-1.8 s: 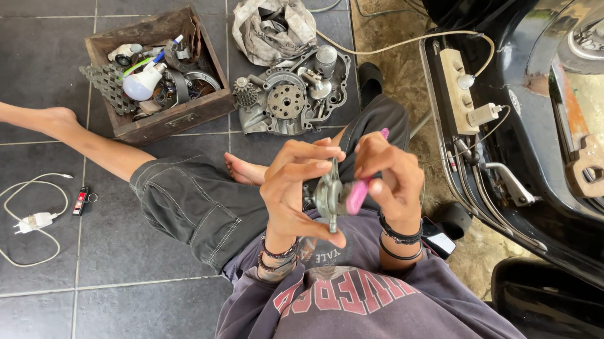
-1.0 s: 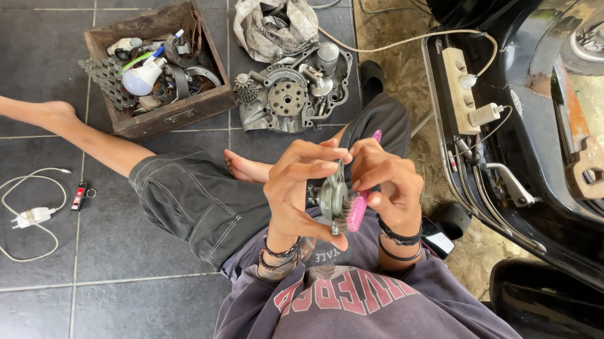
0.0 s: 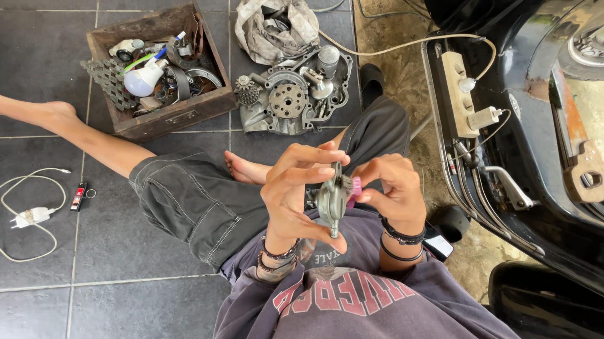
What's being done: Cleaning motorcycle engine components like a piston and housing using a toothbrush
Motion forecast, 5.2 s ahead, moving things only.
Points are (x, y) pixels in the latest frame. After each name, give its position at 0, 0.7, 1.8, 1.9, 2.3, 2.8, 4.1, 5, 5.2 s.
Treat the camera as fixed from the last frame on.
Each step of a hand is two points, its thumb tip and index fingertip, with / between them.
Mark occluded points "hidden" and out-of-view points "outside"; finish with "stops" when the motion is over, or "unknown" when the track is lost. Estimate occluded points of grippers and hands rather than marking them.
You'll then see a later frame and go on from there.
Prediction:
small round gray metal fuel valve: (333, 200) (340, 196) (335, 196) (345, 200) (340, 195) (337, 197) (332, 187) (414, 201) (411, 200)
pink toothbrush: (357, 189) (358, 190) (355, 206) (364, 190) (358, 199) (356, 206) (354, 212) (417, 228) (418, 230)
left hand: (349, 249)/(332, 173) (360, 237)/(343, 178) (354, 237)/(338, 176) (362, 242)/(354, 184) (358, 238)/(346, 181) (357, 237)/(341, 179) (354, 229)/(332, 167) (415, 247)/(419, 176) (408, 242)/(410, 175)
right hand: (356, 199)/(355, 190) (361, 186)/(363, 189) (356, 203)/(358, 201) (367, 195)/(367, 195) (366, 196)/(365, 196) (360, 208)/(361, 203) (355, 219)/(353, 211) (417, 237)/(421, 231) (416, 239)/(419, 237)

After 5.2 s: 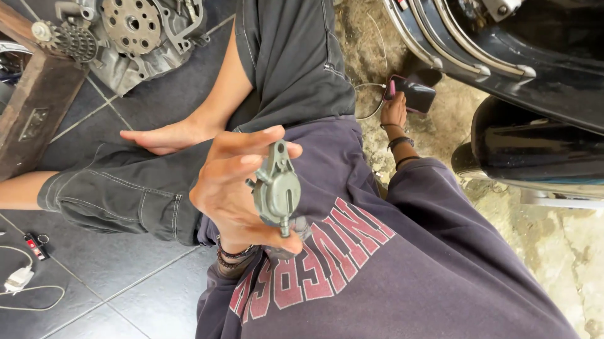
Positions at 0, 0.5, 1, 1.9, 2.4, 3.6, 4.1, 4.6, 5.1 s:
small round gray metal fuel valve: (277, 191) (281, 168) (285, 171) (319, 175) (284, 186) (19, 330) (62, 306) (87, 285) (88, 289)
pink toothbrush: (392, 89) (340, 113) (311, 172) (341, 157) (311, 175) (118, 254) (162, 268) (150, 200) (125, 220)
left hand: (297, 250)/(252, 160) (316, 212)/(262, 140) (321, 210)/(269, 149) (349, 218)/(313, 153) (320, 226)/(269, 169) (149, 327)/outside (155, 318)/outside (174, 296)/(28, 274) (178, 309)/(31, 269)
right hand: (392, 101)/(396, 97) (357, 99)/(340, 111) (326, 157)/(316, 164) (363, 141)/(346, 152) (327, 163)/(322, 167) (82, 303)/(175, 222) (160, 281)/(166, 241) (159, 203)/(143, 173) (136, 239)/(118, 219)

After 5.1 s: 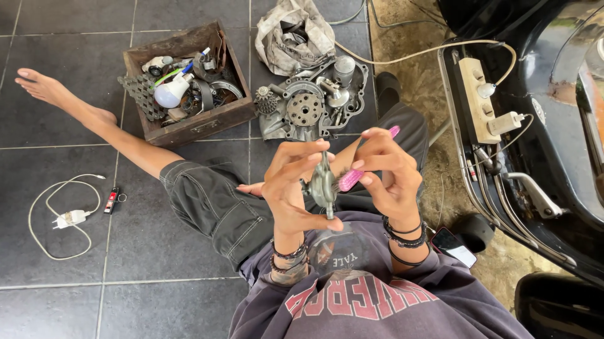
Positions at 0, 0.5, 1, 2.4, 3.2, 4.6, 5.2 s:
small round gray metal fuel valve: (324, 186) (326, 189) (335, 192) (344, 185) (329, 176) (330, 184) (336, 180)
pink toothbrush: (364, 164) (367, 175) (370, 164) (359, 168) (354, 188) (358, 195) (379, 211)
left hand: (348, 230)/(321, 158) (348, 231)/(329, 159) (355, 239)/(339, 165) (362, 221)/(347, 153) (353, 217)/(319, 154) (357, 224)/(327, 161) (364, 213)/(335, 159)
right hand: (364, 175)/(354, 164) (359, 193)/(353, 187) (369, 176)/(365, 165) (366, 169)/(360, 158) (351, 191)/(356, 174) (354, 188)/(356, 173) (367, 189)/(361, 170)

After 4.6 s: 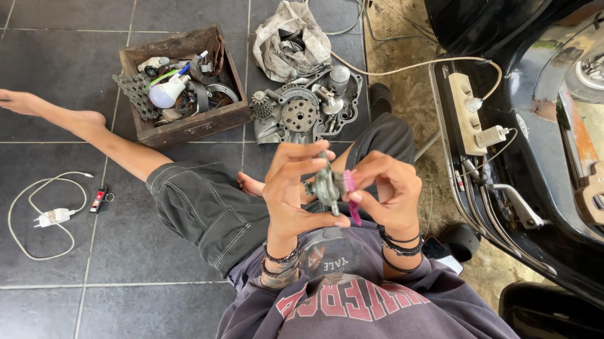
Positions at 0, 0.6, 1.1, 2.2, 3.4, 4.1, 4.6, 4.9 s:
small round gray metal fuel valve: (326, 186) (331, 183) (323, 181) (337, 196) (337, 193) (341, 193) (339, 194) (336, 193)
pink toothbrush: (352, 199) (372, 215) (373, 223) (363, 190) (361, 187) (365, 187) (361, 208) (360, 194)
left hand: (351, 227)/(323, 164) (358, 216)/(331, 162) (348, 215)/(320, 161) (354, 245)/(341, 174) (356, 236)/(341, 172) (360, 233)/(346, 172) (357, 238)/(345, 173) (356, 233)/(342, 173)
right hand: (349, 192)/(350, 177) (361, 192)/(355, 174) (356, 208)/(352, 194) (367, 191)/(367, 180) (369, 192)/(369, 181) (372, 191)/(371, 180) (366, 210)/(370, 198) (366, 196)/(361, 183)

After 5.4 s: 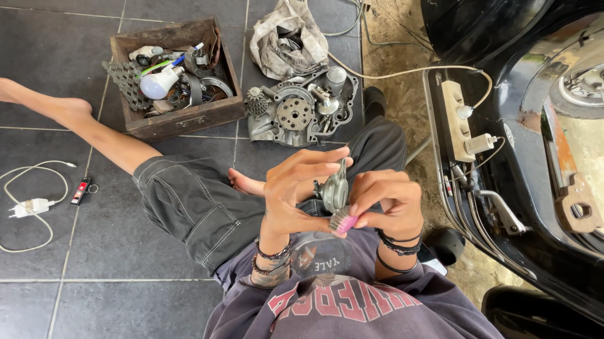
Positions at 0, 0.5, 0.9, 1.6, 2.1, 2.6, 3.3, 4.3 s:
small round gray metal fuel valve: (334, 192) (336, 198) (337, 204) (336, 205) (337, 205) (335, 203) (338, 202) (301, 191)
pink toothbrush: (348, 221) (361, 188) (363, 194) (360, 195) (355, 223) (362, 190) (363, 189) (373, 179)
left hand: (352, 232)/(341, 172) (349, 241)/(342, 177) (347, 250)/(344, 182) (343, 252)/(343, 180) (344, 256)/(345, 183) (345, 252)/(344, 181) (350, 246)/(345, 181) (306, 241)/(290, 158)
right hand: (350, 226)/(353, 215) (366, 189)/(363, 178) (367, 198)/(364, 185) (363, 199)/(365, 188) (355, 225)/(360, 215) (368, 193)/(364, 182) (362, 194)/(364, 182) (378, 182)/(372, 168)

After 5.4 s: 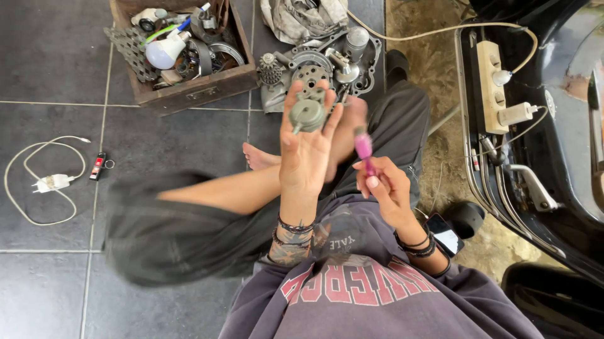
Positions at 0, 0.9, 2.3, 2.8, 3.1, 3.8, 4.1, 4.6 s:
small round gray metal fuel valve: (307, 115) (398, 101) (394, 137) (370, 127) (375, 135) (383, 146) (373, 145) (372, 149)
pink toothbrush: (367, 160) (449, 162) (431, 147) (404, 167) (392, 171) (394, 174) (388, 175) (385, 181)
left hand: (283, 142)/(299, 86) (362, 104)/(409, 83) (382, 150)/(397, 111) (345, 148)/(378, 107) (363, 165)/(376, 116) (395, 186)/(380, 127) (383, 181)/(371, 125) (375, 186)/(371, 129)
right hand: (369, 178)/(356, 167) (460, 172)/(438, 156) (431, 161)/(401, 152) (404, 183)/(384, 175) (397, 187)/(379, 178) (400, 186)/(378, 185) (393, 186)/(373, 186) (387, 189)/(370, 188)

